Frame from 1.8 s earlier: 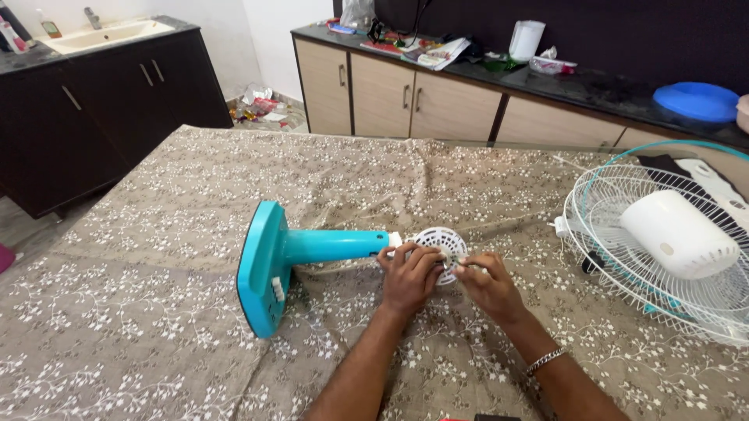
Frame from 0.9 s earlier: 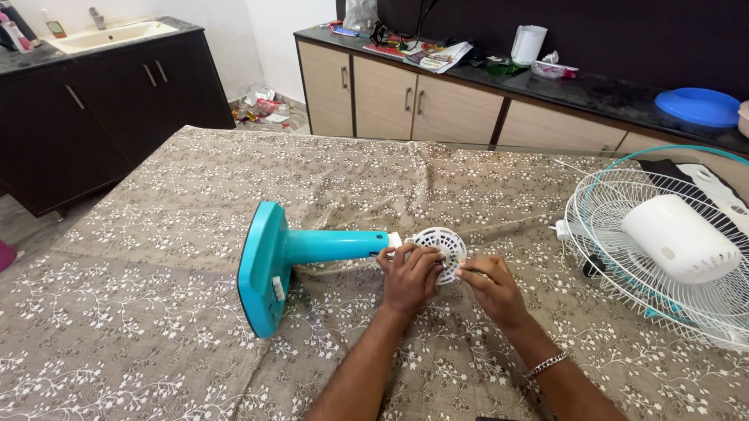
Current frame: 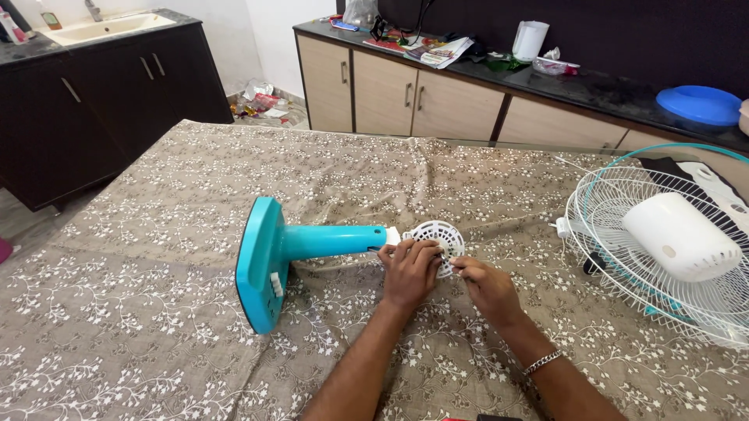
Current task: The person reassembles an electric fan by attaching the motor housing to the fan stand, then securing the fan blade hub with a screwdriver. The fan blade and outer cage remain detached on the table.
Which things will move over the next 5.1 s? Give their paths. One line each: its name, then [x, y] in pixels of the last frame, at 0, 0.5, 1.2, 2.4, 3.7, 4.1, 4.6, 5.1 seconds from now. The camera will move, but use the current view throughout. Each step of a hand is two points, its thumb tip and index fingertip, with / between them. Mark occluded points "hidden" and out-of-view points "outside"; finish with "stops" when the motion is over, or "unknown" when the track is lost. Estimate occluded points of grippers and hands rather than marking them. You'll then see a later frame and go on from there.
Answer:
green screwdriver: [460, 265] [496, 247] [556, 287] [471, 274] [488, 271] [450, 282] [461, 286] [471, 289]
left hand: [440, 258]/[437, 252] [440, 261]/[438, 251] [444, 258]/[443, 250] [443, 262]/[442, 252] [445, 287]/[416, 229] [438, 290]/[416, 228] [444, 285]/[416, 228] [445, 283]/[416, 228]
right hand: [460, 274]/[465, 271] [488, 243]/[486, 239] [536, 300]/[549, 309] [454, 278]/[451, 278] [476, 270]/[472, 263] [450, 281]/[442, 268] [448, 278]/[455, 270] [455, 285]/[456, 278]

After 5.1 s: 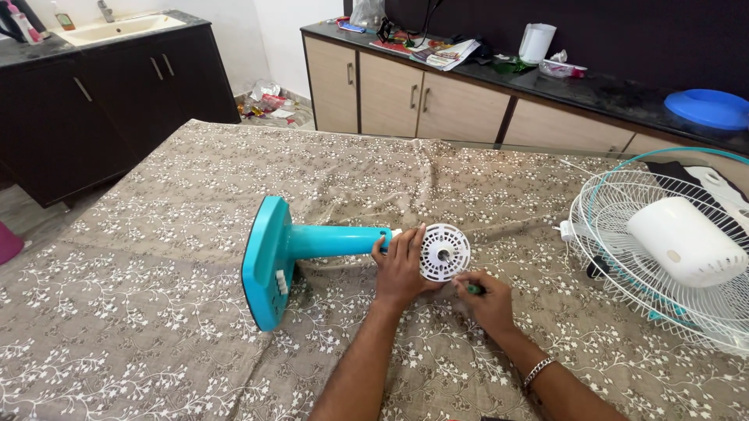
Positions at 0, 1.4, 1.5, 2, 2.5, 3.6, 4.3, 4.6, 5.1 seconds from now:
green screwdriver: [473, 289] [451, 286] [451, 289] [451, 288] [476, 292] [471, 274] [461, 271] [455, 269] hidden
right hand: [457, 285]/[458, 278] [449, 278]/[449, 270] [446, 286]/[446, 275] [444, 280]/[447, 271] [459, 276]/[460, 273] [455, 277]/[464, 266] [446, 272]/[456, 259] [450, 280]/[454, 265] [452, 289]/[448, 277]

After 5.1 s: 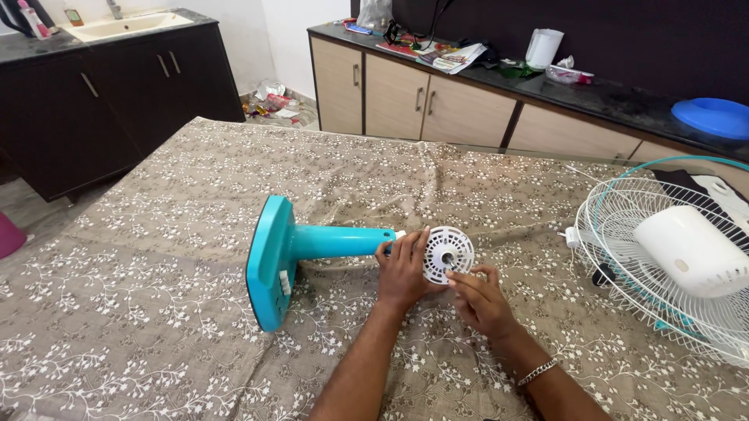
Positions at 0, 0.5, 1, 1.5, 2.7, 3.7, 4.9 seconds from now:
left hand: [448, 288]/[424, 230] [446, 291]/[423, 230] [459, 300]/[433, 237] [462, 299]/[438, 231] [455, 285]/[453, 218] [448, 299]/[451, 228] [451, 289]/[449, 221]
right hand: [456, 294]/[453, 283] [453, 295]/[451, 285] [454, 286]/[456, 277] [462, 280]/[464, 270] [468, 247]/[471, 224] [468, 256]/[470, 227] [481, 248]/[479, 225]

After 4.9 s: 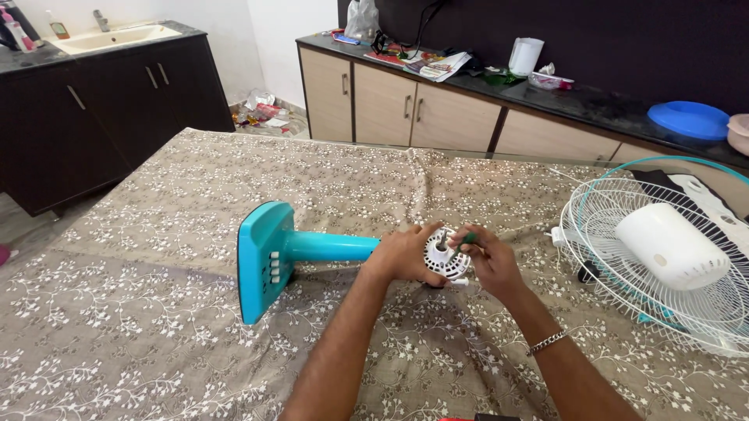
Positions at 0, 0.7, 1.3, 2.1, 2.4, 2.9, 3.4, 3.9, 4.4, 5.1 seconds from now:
green screwdriver: [465, 242] [462, 241] [457, 244] [455, 242] [452, 240] [443, 242] [447, 247] [446, 245] [451, 245] [443, 247]
right hand: [468, 245]/[465, 223] [465, 246]/[461, 224] [460, 249]/[455, 228] [458, 247]/[450, 228] [457, 245]/[447, 221] [439, 252]/[437, 232] [448, 261]/[435, 233] [445, 257]/[443, 236] [451, 257]/[442, 224] [439, 261]/[441, 231]

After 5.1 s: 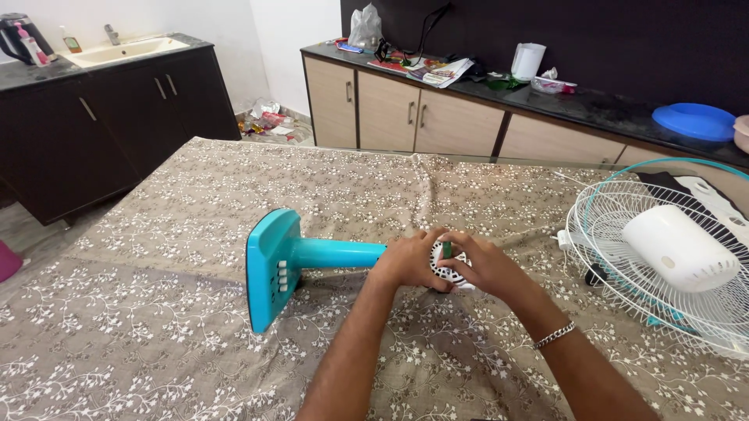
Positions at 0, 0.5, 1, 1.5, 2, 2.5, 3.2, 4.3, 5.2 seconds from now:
green screwdriver: [447, 251] [459, 249] [454, 250] [459, 251] [461, 248] [459, 256] [461, 250] [534, 273] [548, 308]
left hand: [446, 289]/[442, 227] [446, 289]/[440, 225] [447, 290]/[442, 226] [445, 291]/[441, 226] [448, 292]/[441, 228] [445, 289]/[441, 226] [447, 291]/[441, 227] [442, 305]/[447, 233] [448, 298]/[454, 241]
right hand: [444, 265]/[446, 235] [460, 258]/[454, 227] [448, 262]/[452, 238] [458, 260]/[449, 223] [453, 259]/[455, 242] [454, 264]/[453, 244] [454, 264]/[463, 240] [530, 284]/[535, 274] [538, 312]/[545, 299]

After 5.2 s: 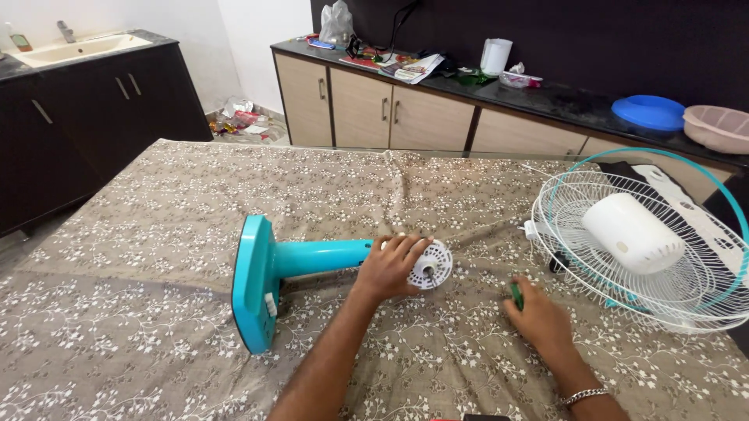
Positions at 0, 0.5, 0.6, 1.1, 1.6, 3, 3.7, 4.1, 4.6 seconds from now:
teal fan stand with motor: [311, 257] [308, 255] [308, 255] [310, 258] [310, 259] [313, 235] [316, 238] [312, 234] [321, 231]
green screwdriver: [517, 297] [514, 305] [512, 306] [513, 306] [518, 323] stops
white cylindrical motor housing: [633, 233] [633, 233] [633, 233] [633, 233] [625, 231] [504, 249] [490, 267] [487, 262] [458, 254]
left hand: [423, 293]/[427, 237] [415, 304]/[429, 252] [413, 305]/[428, 254] [413, 292]/[415, 251] [370, 262]/[357, 256] [349, 236]/[350, 239] [381, 247]/[394, 254] [378, 245]/[395, 251] [385, 249]/[400, 256]
right hand: [509, 301]/[515, 289] [502, 306]/[510, 307] [500, 306]/[509, 307] [495, 299]/[509, 309] [613, 243]/[643, 235] [516, 275]/[533, 233] [512, 266]/[516, 250] [511, 260]/[514, 237] [487, 244]/[477, 225]

